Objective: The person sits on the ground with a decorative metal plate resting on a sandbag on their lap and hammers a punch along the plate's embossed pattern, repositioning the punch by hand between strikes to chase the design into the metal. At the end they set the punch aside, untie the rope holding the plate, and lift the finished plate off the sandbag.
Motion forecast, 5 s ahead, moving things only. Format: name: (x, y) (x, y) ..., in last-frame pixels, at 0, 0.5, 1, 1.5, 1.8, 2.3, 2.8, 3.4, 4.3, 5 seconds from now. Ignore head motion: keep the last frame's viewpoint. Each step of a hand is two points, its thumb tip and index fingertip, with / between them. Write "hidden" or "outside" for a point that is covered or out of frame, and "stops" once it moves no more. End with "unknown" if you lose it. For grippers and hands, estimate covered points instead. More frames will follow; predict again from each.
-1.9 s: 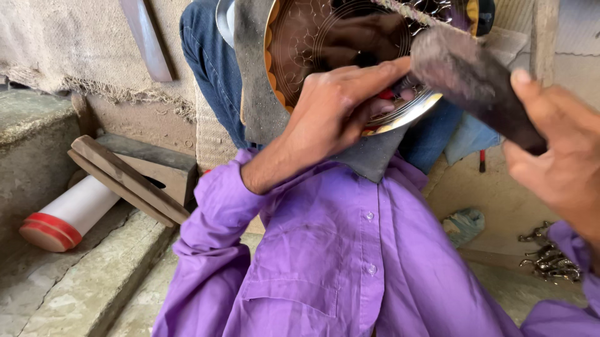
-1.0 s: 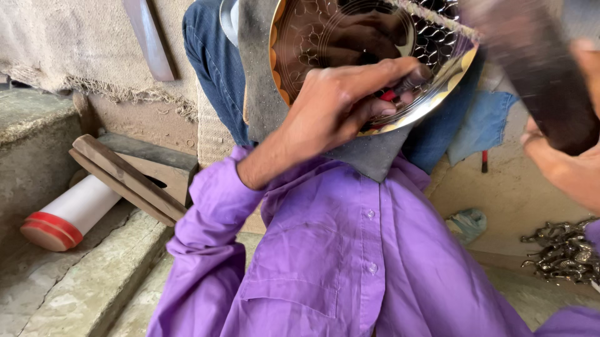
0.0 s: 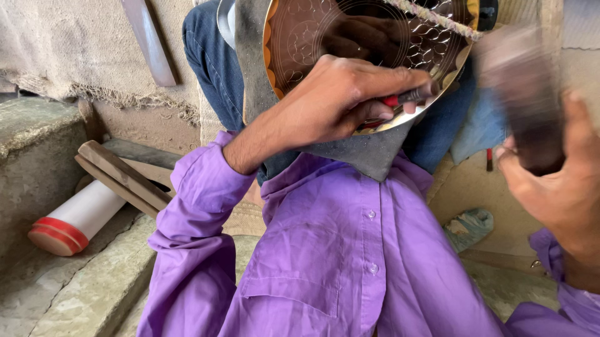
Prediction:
dark wooden mallet stick: (525, 98) (534, 61) (479, 87) (561, 167) (551, 114) (464, 56) (468, 38) (525, 161) (499, 180) (447, 160)
metal punch with red tape: (400, 97) (386, 83) (386, 85) (411, 111) (407, 104) (364, 76) (340, 77) (403, 98) (396, 131) (393, 129)
left hand: (392, 117)/(428, 69) (380, 102)/(391, 55) (386, 104)/(400, 60) (393, 118)/(444, 97) (398, 121)/(435, 87) (369, 87)/(365, 46) (357, 80)/(335, 57) (390, 117)/(434, 75) (376, 138)/(428, 133) (376, 139)/(428, 138)
right hand: (514, 150)/(556, 109) (513, 135)/(545, 97) (508, 131)/(560, 64) (512, 154)/(571, 127) (496, 149)/(551, 112) (516, 96)/(524, 21) (523, 92)/(507, 35) (459, 179)/(516, 158) (438, 180)/(499, 176) (439, 174)/(480, 184)

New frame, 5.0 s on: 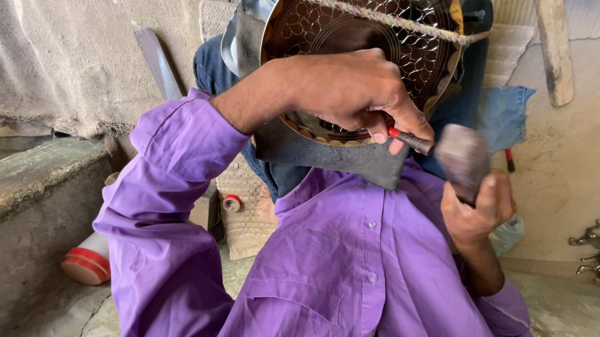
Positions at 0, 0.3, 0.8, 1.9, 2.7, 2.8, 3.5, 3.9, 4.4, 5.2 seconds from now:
dark wooden mallet stick: (463, 164) (535, 144) (520, 69) (474, 96) (427, 67) (424, 60) (446, 56) (504, 64) (478, 48) (525, 76)
metal punch with red tape: (401, 137) (402, 117) (385, 91) (389, 102) (314, 108) (316, 105) (344, 90) (355, 82) (346, 84) (380, 92)
left hand: (385, 148)/(438, 142) (390, 127)/(430, 104) (372, 104)/(396, 64) (383, 112)/(418, 77) (339, 98)/(311, 83) (340, 97)/(312, 88) (354, 95)/(338, 73) (359, 94)/(355, 55) (352, 93)/(345, 62) (370, 110)/(390, 69)
right hand: (458, 178)/(501, 185) (463, 163)/(530, 147) (486, 134)/(546, 73) (515, 140)/(550, 105) (515, 67)/(453, 30) (520, 69)/(452, 36) (513, 76)/(497, 30) (514, 110)/(529, 78) (523, 103)/(490, 56) (494, 140)/(518, 88)

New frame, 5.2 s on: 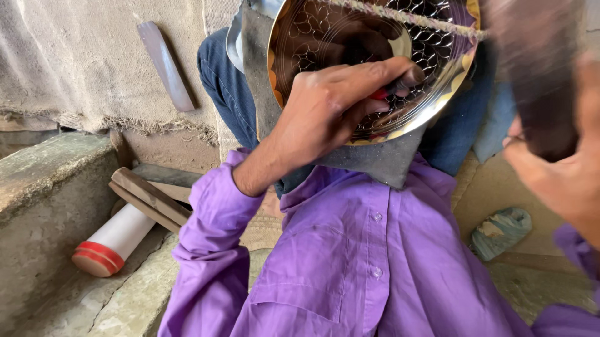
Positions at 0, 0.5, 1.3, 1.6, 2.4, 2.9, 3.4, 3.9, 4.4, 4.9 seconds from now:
dark wooden mallet stick: (539, 70) (488, 138) (501, 93) (523, 56) (518, 66) (479, 134) (480, 129) (505, 85) (462, 46) (428, 60)
metal punch with red tape: (388, 89) (400, 116) (385, 94) (367, 84) (376, 90) (390, 119) (378, 90) (374, 95) (337, 88) (323, 98)
left hand: (377, 106)/(399, 65) (379, 126)/(433, 100) (375, 109)/(406, 68) (360, 99)/(370, 59) (370, 107)/(387, 68) (377, 134)/(423, 101) (371, 116)/(403, 67) (365, 110)/(391, 68) (340, 99)/(335, 63) (340, 99)/(316, 73)
right hand: (504, 136)/(531, 84) (464, 168)/(526, 130) (494, 147)/(528, 95) (496, 124)/(522, 35) (510, 135)/(537, 48) (463, 170)/(515, 129) (458, 165)/(507, 126) (496, 139)/(528, 95) (506, 82)/(478, 17) (508, 72)/(465, 14)

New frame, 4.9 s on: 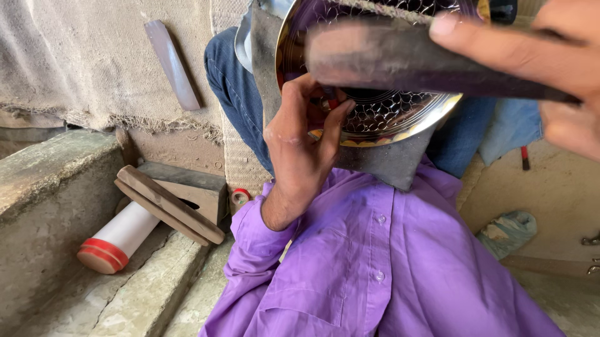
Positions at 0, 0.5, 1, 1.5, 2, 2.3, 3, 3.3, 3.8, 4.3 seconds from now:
dark wooden mallet stick: (436, 61) (546, 63) (460, 115) (457, 149) (458, 143) (505, 101) (430, 64) (432, 58) (518, 32) (447, 49)
metal punch with red tape: (329, 98) (367, 89) (385, 105) (386, 109) (385, 118) (375, 100) (319, 96) (320, 95) (342, 87) (339, 88)
left hand: (346, 99)/(323, 74) (363, 106)/(374, 59) (370, 125)/(412, 78) (367, 129)/(423, 94) (369, 135)/(422, 104) (357, 112)/(396, 73) (328, 101)/(308, 65) (338, 103)/(310, 69) (350, 102)/(343, 62) (348, 100)/(338, 60)
right hand: (517, 75)/(474, 15) (525, 125)/(529, 123) (476, 151)/(521, 96) (437, 181)/(483, 150) (449, 174)/(496, 144) (467, 157)/(509, 99) (514, 76)/(458, 15) (527, 77)/(458, 23) (524, 82)/(503, 24) (540, 78)/(466, 25)

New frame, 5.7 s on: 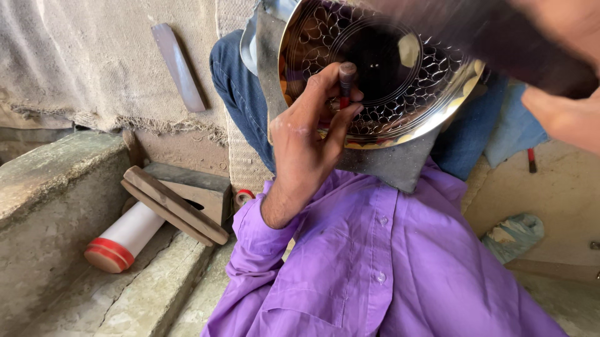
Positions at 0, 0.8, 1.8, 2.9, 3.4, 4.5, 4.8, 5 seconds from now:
dark wooden mallet stick: (492, 39) (562, 41) (583, 59) outside outside outside (509, 102) (505, 73)
metal punch with red tape: (345, 92) (354, 64) (228, 89) (405, 89) (403, 90) (429, 119) (415, 106) (403, 90)
left hand: (353, 103)/(341, 64) (366, 71)/(371, 39) (250, 92)/(219, 58) (407, 110)/(413, 57) (406, 110)/(411, 63) (412, 129)/(465, 99) (408, 123)/(443, 77) (391, 108)/(415, 60)
right hand: (531, 86)/(470, 39) (471, 87)/(573, 36) (494, 73)/outside (522, 134)/(577, 108) (561, 109)/(578, 91) (528, 154)/(563, 150) (521, 144)/(571, 94) (540, 128)/(553, 56)

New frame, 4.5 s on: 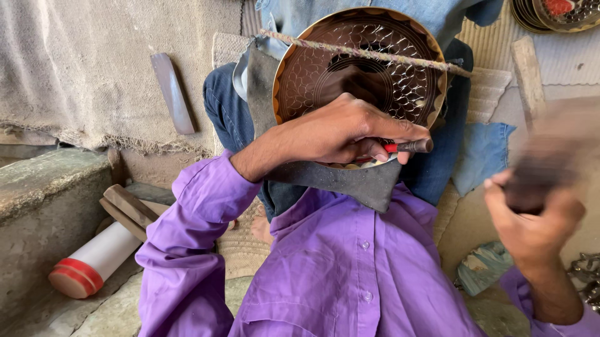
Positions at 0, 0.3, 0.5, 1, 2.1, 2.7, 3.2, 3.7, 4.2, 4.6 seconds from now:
dark wooden mallet stick: (548, 159) (470, 136) (463, 111) (444, 91) (488, 160) (500, 131) (418, 88) (546, 87) (444, 164) (491, 163)
metal punch with red tape: (400, 147) (388, 135) (377, 121) (353, 119) (391, 146) (381, 137) (334, 124) (367, 127) (383, 156) (382, 148)
left hand: (386, 155)/(429, 131) (383, 151)/(410, 111) (367, 137)/(386, 96) (361, 137)/(351, 96) (377, 158)/(417, 132) (369, 150)/(403, 112) (344, 132)/(328, 102) (359, 144)/(376, 104) (366, 169)/(416, 143) (369, 160)/(410, 133)
right hand: (490, 184)/(518, 180) (483, 174)/(517, 131) (497, 160)/(499, 99) (507, 131)/(466, 69) (464, 197)/(520, 166) (462, 178)/(514, 121) (486, 114)/(433, 54) (500, 138)/(507, 122) (448, 192)/(474, 161) (451, 194)/(514, 163)

